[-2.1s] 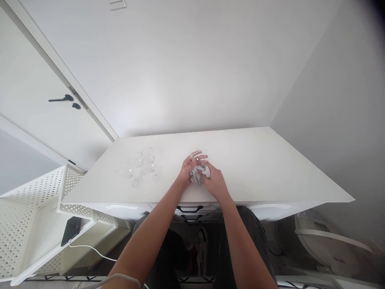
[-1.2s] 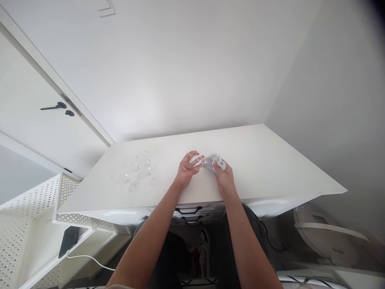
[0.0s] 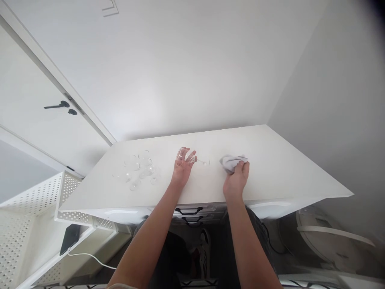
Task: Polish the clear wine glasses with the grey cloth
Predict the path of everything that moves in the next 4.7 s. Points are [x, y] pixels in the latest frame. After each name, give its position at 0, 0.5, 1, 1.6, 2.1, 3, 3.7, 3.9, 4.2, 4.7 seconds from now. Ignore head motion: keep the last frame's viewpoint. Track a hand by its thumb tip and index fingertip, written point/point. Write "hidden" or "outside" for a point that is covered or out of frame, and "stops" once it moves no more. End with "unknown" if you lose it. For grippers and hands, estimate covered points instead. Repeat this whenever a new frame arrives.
grey cloth: [232, 163] [215, 165] [224, 164] [208, 173] [206, 168] [209, 169] [216, 165] [216, 165] [207, 172] [219, 164]
clear wine glass: [191, 158] [193, 160] [192, 159] [193, 161] [193, 161] [195, 163] [199, 162] [198, 161] [196, 164] [192, 159]
left hand: [184, 159]/[186, 149] [187, 162]/[188, 150] [186, 161]/[187, 149] [190, 167]/[193, 154] [193, 169]/[193, 154] [194, 172]/[195, 156] [202, 170]/[198, 156] [199, 170]/[196, 156] [190, 167]/[196, 154] [182, 159]/[184, 149]
right hand: [240, 160]/[234, 161] [221, 162]/[219, 160] [226, 160]/[225, 161] [208, 167]/[205, 168] [206, 171]/[201, 164] [210, 165]/[209, 168] [217, 165]/[214, 162] [216, 164]/[213, 162] [211, 165]/[207, 166] [224, 161]/[221, 157]

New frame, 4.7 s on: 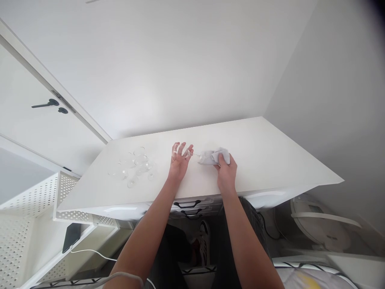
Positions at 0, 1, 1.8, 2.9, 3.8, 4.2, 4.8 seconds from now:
grey cloth: [215, 157] [203, 161] [199, 172] [201, 157] [197, 162] [198, 167] [209, 160]
clear wine glass: [188, 153] [193, 156] [192, 155] [196, 154] [197, 160] [193, 157] [197, 157]
left hand: [178, 154]/[180, 144] [188, 155]/[193, 146] [182, 151]/[195, 148] [193, 158]/[198, 148] [190, 154]/[201, 150] [188, 155]/[196, 146] [197, 165]/[193, 148]
right hand: [220, 154]/[217, 150] [201, 160]/[202, 165] [198, 166]/[198, 166] [197, 160]/[200, 148] [194, 162]/[190, 164] [195, 163]/[193, 165] [206, 159]/[206, 157]

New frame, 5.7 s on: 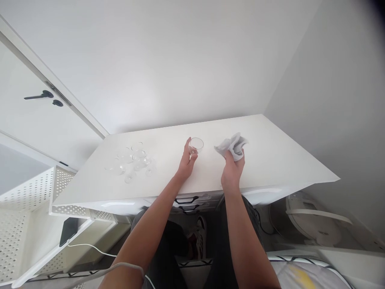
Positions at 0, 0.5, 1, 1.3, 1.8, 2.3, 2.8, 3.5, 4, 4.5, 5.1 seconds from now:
grey cloth: [232, 147] [201, 159] [218, 155] [228, 152] [254, 147] [243, 148] [213, 155] [230, 152] [215, 175] [197, 177] [204, 173]
clear wine glass: [196, 148] [197, 158] [203, 155] [202, 154] [203, 155] [204, 155] [204, 157] [207, 161] [195, 151] [195, 151] [203, 148]
left hand: [197, 153]/[193, 139] [206, 161]/[204, 157] [209, 162]/[205, 150] [208, 161]/[204, 149] [209, 162]/[206, 149] [210, 163]/[207, 150] [210, 164]/[208, 152] [212, 168]/[208, 153] [200, 153]/[195, 145] stops
right hand: [227, 151]/[230, 142] [205, 168]/[205, 148] unknown

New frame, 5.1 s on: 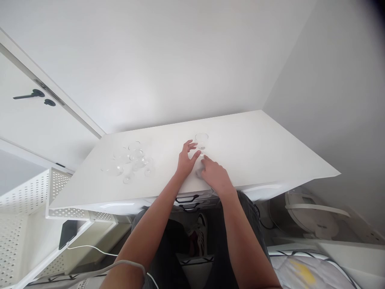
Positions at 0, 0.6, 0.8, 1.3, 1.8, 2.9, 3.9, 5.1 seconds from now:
grey cloth: [203, 171] [228, 169] [230, 170] [231, 169] [233, 170] [221, 166] [195, 179] [201, 180]
clear wine glass: [202, 146] [235, 140] [239, 139] [244, 138] stops
clear wine glass: [143, 161] [143, 161] [143, 161] [143, 161] [143, 161] [153, 161] [185, 149] [188, 149]
left hand: [200, 151]/[194, 141] [193, 148]/[195, 152] [193, 148]/[195, 153] [192, 148]/[194, 155] [168, 171]/[172, 180] [148, 165]/[157, 160] [189, 154]/[190, 145] [193, 155]/[192, 147]
right hand: [204, 170]/[201, 167] [229, 162]/[229, 153] [232, 161]/[232, 153] [234, 161]/[235, 153] [234, 160]/[235, 152] [218, 157]/[217, 158] [190, 170]/[184, 160] [196, 166]/[189, 155]

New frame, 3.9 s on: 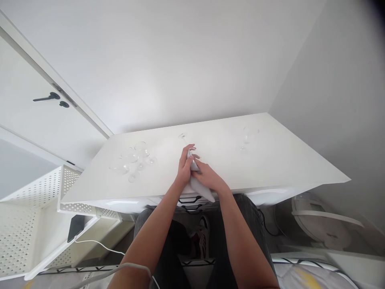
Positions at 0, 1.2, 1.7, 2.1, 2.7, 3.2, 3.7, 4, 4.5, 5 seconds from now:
grey cloth: [199, 180] [204, 181] [200, 175] [201, 175] [205, 177] [209, 179] [219, 169] [208, 166] [228, 172] [227, 175]
clear wine glass: [189, 150] [192, 150] [188, 153] [192, 151] [189, 151] [191, 155] [188, 153] [197, 153] [219, 153] [217, 162]
left hand: [193, 155]/[194, 146] [196, 156]/[196, 148] [191, 153]/[191, 149] [192, 154]/[191, 149] [195, 156]/[193, 149] [197, 156]/[194, 149] [192, 154]/[186, 146] [199, 158]/[193, 149] [190, 152]/[190, 146] [209, 177]/[215, 171]
right hand: [193, 171]/[187, 161] [199, 168]/[193, 156] [197, 165]/[193, 156] [198, 164]/[194, 153] unknown

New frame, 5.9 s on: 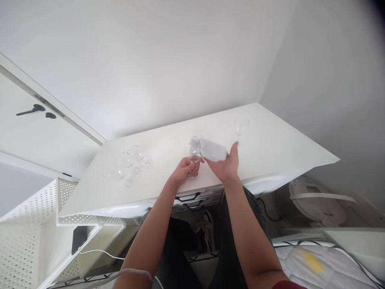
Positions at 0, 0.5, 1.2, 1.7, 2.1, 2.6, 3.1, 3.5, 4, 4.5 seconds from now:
grey cloth: [209, 149] [201, 159] [205, 166] [193, 158] [192, 157] [192, 162] [192, 164] [195, 163] [194, 167] [199, 169]
clear wine glass: [196, 153] [197, 158] [200, 162] [192, 151] [190, 151] [190, 149] [186, 151] [192, 149] [190, 151] [192, 153]
left hand: [195, 160]/[203, 164] [201, 169]/[198, 175] [205, 178]/[196, 178] [193, 157]/[200, 164] [181, 150]/[198, 148] [181, 148]/[193, 149] [180, 149]/[186, 146] [187, 150]/[194, 148] [182, 150]/[189, 145] [186, 150]/[192, 144]
right hand: [231, 140]/[208, 146] [201, 160]/[198, 147] [201, 152]/[198, 158] [198, 150]/[194, 144] [195, 151]/[194, 143] [191, 154]/[193, 147] [189, 157]/[192, 154] [201, 148]/[192, 154] [196, 151]/[192, 156] [196, 157]/[192, 156]

